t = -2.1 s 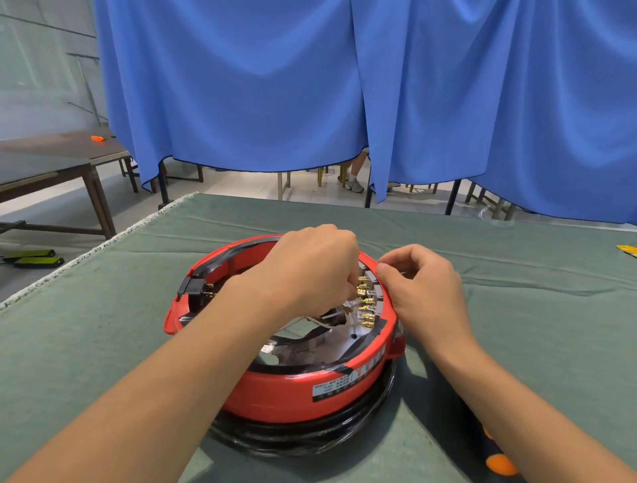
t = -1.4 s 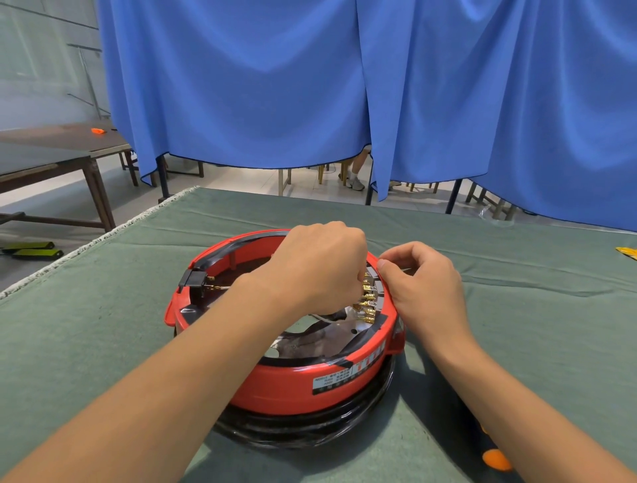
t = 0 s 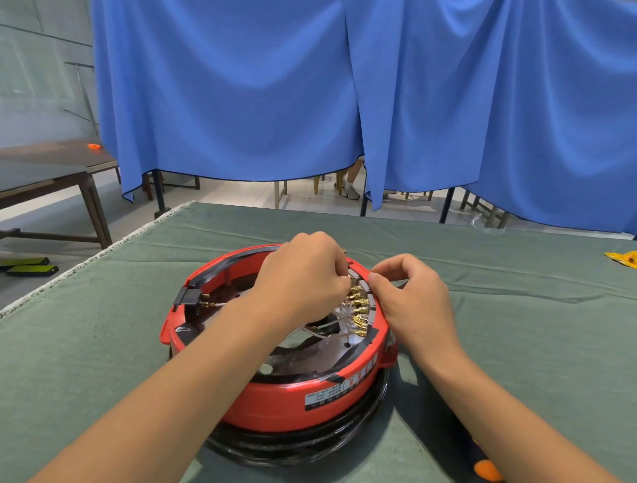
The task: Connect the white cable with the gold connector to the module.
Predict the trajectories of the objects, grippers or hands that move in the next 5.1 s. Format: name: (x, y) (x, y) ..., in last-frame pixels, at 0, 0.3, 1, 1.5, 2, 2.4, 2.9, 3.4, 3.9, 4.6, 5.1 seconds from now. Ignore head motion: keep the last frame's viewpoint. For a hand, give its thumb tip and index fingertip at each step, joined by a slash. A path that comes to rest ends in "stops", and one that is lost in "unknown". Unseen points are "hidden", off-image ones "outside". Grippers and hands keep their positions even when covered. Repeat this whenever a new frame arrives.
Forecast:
round red cooker housing: (281, 347) (281, 347) (281, 347) (281, 347) (281, 347) (281, 347) (281, 347) (281, 347) (281, 347) (281, 347) (343, 356)
white cable with gold connectors: (318, 332) (320, 334) (322, 331) (336, 335) (331, 333) (329, 333) (328, 333) (353, 330) (356, 330) (418, 370) (418, 370)
left hand: (349, 271)/(350, 281) (349, 279)/(353, 286) (341, 287)/(363, 282) (355, 317)/(364, 315) (355, 313)/(360, 313) (354, 314)/(355, 313) (356, 314)/(357, 314) (359, 304)/(354, 317) (365, 304)/(365, 309) (301, 258)/(301, 261) (287, 279)/(306, 252)
right hand: (371, 270)/(370, 273) (372, 271)/(370, 275) (370, 278)/(375, 274) (361, 298)/(385, 329) (365, 297)/(384, 327) (362, 297)/(384, 327) (364, 298)/(382, 326) (372, 298)/(390, 332) (377, 301)/(391, 326) (401, 298)/(428, 325) (385, 278)/(401, 270)

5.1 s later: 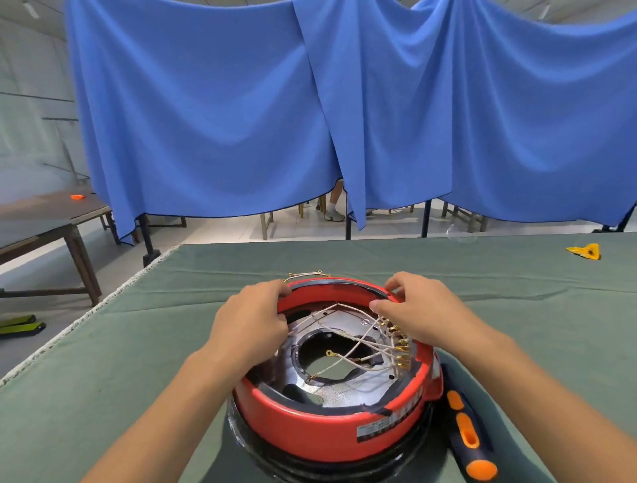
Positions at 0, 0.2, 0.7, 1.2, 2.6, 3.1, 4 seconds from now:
round red cooker housing: (335, 376) (346, 380) (374, 381) (376, 365) (386, 370) stops
white cable with gold connectors: (308, 274) (308, 274) (308, 274) (304, 275) (261, 270) (337, 287) (350, 282)
left hand: (278, 311)/(292, 283) (280, 304)/(307, 288) (299, 298)/(312, 295) (297, 278)/(298, 269) (260, 277)/(261, 287) (329, 275)/(332, 284) (341, 278)/(345, 286)
right hand: (366, 299)/(381, 289) (376, 301)/(383, 290) (389, 296)/(393, 289) (382, 290)/(383, 281) (386, 295)/(385, 281) (346, 270)/(342, 244) (351, 282)/(353, 287)

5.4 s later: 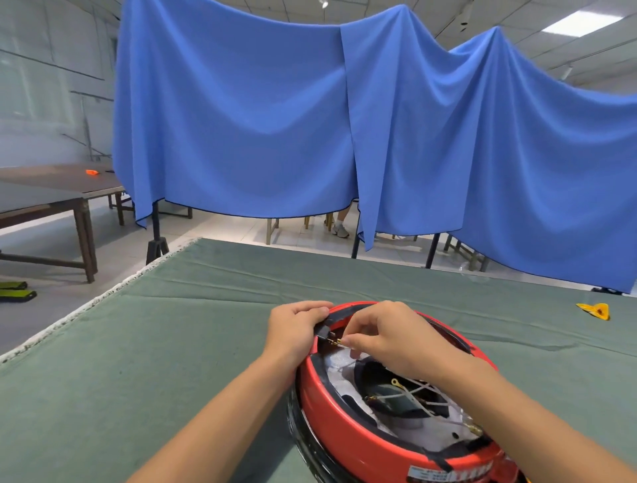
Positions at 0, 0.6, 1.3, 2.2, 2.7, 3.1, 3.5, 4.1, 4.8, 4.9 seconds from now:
white cable with gold connectors: (286, 356) (286, 356) (286, 356) (286, 356) (290, 355) (346, 271) (363, 289) (356, 298) (373, 298) (377, 295)
left hand: (325, 315)/(334, 309) (325, 312)/(334, 310) (325, 311)/(335, 310) (263, 333)/(276, 317) (277, 343)/(271, 351) (332, 296)/(327, 307) (359, 301)/(351, 317) (329, 277)/(330, 293) (345, 270)/(345, 298) (333, 274)/(332, 302)
right hand: (338, 337)/(344, 350) (339, 332)/(338, 338) (334, 328)/(333, 330) (355, 308)/(354, 326) (356, 314)/(353, 329) (352, 284)/(350, 298) (362, 291)/(361, 304) (356, 303)/(357, 307) (364, 284)/(361, 282) (367, 281)/(363, 283)

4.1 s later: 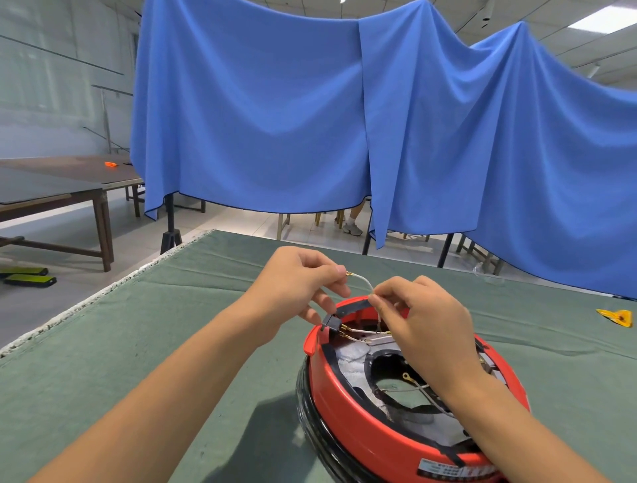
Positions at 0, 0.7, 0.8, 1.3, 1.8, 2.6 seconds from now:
white cable with gold connectors: (372, 290) (390, 290) (394, 287) (355, 337) (351, 337) (347, 333)
left hand: (344, 269)/(345, 284) (361, 262)/(360, 289) (348, 266)/(347, 293) (337, 306)/(345, 315) (335, 305)/(344, 312) (332, 304)/(341, 325)
right hand: (370, 296)/(372, 301) (381, 276)/(377, 274) (383, 273)/(379, 275) (344, 332)/(352, 343) (344, 330)/(342, 339) (347, 329)/(354, 338)

